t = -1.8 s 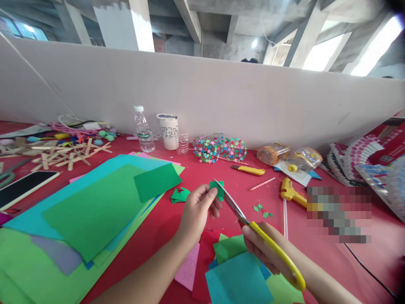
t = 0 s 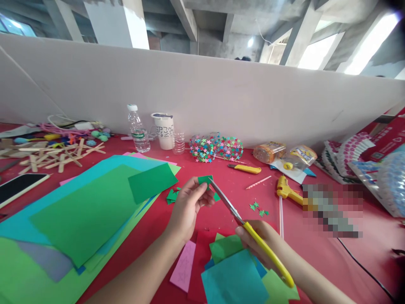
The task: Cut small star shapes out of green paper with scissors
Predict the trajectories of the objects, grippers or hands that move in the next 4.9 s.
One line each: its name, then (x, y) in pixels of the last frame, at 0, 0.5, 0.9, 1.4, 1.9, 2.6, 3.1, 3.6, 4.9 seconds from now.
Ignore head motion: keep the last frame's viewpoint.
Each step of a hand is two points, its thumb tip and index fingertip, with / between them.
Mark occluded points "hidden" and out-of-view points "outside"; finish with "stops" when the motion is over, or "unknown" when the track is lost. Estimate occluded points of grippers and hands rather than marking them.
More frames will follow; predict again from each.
left hand: (208, 185)/(206, 189) (208, 185)/(208, 192) (207, 186)/(207, 193) (208, 186)/(208, 192) (208, 185)/(209, 190) (207, 186)/(206, 194) (206, 186)/(205, 194) (207, 186)/(205, 193) (207, 188)/(205, 197)
right hand: (230, 228)/(247, 246) (237, 232)/(251, 250) (235, 235)/(253, 249) (234, 228)/(251, 250) (232, 229)/(249, 247) (231, 230)/(247, 250) (230, 231)/(248, 249) (230, 233)/(248, 249) (239, 229)/(248, 251)

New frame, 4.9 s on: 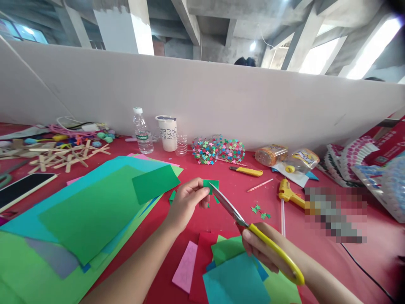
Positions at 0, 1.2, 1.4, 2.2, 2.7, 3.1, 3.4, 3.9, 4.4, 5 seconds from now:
yellow-handled scissors: (250, 227) (244, 225) (244, 224) (249, 226) (241, 225) (241, 225) (241, 224) (242, 225) (248, 227) (247, 228)
right hand: (241, 230)/(250, 253) (233, 227)/(244, 249) (233, 226)/(245, 251) (239, 227)/(247, 254) (232, 228)/(244, 252) (232, 230)/(247, 251) (232, 230)/(247, 252) (233, 228)/(245, 251) (241, 231)/(246, 254) (237, 227)/(247, 254)

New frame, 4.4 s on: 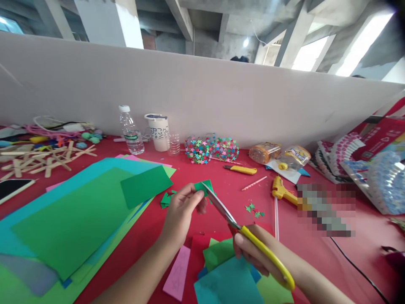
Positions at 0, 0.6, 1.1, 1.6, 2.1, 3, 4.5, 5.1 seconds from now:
small green paper piece: (203, 187) (204, 188) (204, 189) (206, 187) (206, 186) (197, 182) stops
left hand: (204, 192)/(203, 201) (205, 192)/(203, 201) (204, 192)/(204, 200) (206, 192)/(207, 197) (202, 190)/(202, 190) stops
right hand: (234, 235)/(240, 257) (230, 231)/(241, 257) (228, 232)/(243, 256) (227, 231)/(242, 251) (226, 234)/(246, 245) (226, 235)/(240, 253) (224, 232)/(239, 253) (223, 234)/(238, 255)

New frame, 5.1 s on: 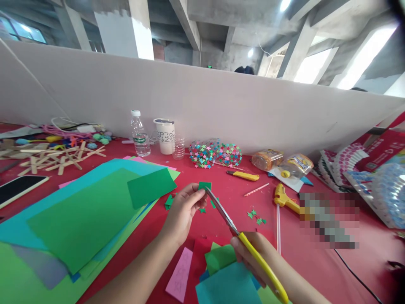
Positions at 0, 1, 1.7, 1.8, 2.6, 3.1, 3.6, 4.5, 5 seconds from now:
right hand: (225, 239)/(239, 260) (227, 240)/(240, 258) (229, 238)/(240, 260) (230, 236)/(241, 261) (228, 236)/(243, 261) (227, 239)/(243, 261) (227, 239)/(244, 261) (237, 237)/(244, 262) (235, 235)/(247, 260)

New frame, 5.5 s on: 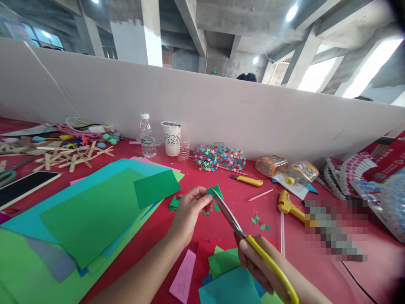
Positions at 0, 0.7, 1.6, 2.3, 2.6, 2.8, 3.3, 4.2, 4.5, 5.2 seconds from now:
right hand: (238, 237)/(244, 265) (237, 237)/(243, 267) (231, 236)/(241, 268) (229, 236)/(242, 267) (229, 236)/(242, 266) (231, 235)/(242, 266) (229, 237)/(242, 263) (229, 241)/(244, 262) (230, 243)/(242, 263) (236, 242)/(243, 264)

